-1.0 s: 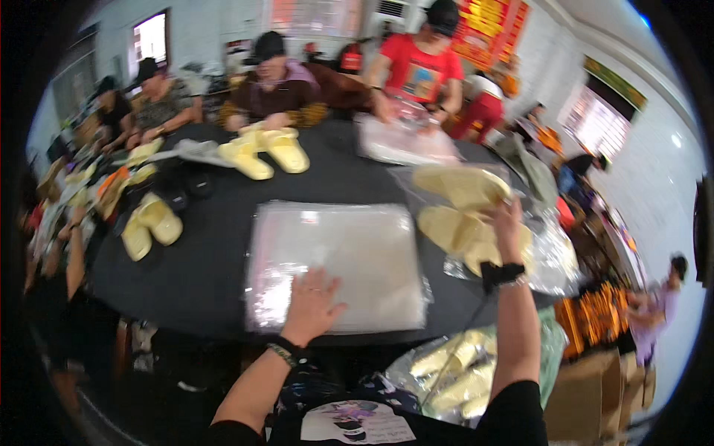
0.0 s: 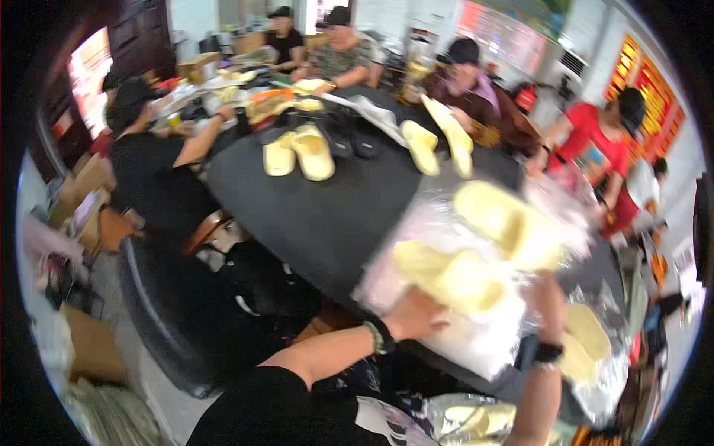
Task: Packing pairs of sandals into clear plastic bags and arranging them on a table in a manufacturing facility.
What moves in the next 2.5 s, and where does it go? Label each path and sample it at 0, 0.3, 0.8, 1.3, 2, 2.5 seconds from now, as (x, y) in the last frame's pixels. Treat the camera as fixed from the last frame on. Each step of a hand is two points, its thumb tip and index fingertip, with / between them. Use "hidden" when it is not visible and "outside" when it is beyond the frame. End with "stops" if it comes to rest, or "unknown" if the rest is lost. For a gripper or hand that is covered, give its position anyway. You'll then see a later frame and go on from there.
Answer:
pair of yellow sandals in a clear plastic bag: (480, 252) (432, 267) (454, 279) stops
left hand: (440, 322)/(445, 300) (439, 328)/(442, 310) (433, 325)/(437, 307) (444, 326)/(443, 303) (425, 312)/(431, 291) (410, 258)/(406, 252)
right hand: (549, 279)/(538, 268) (483, 316)/(501, 298) (503, 331)/(515, 319) (499, 339)/(522, 322) unknown

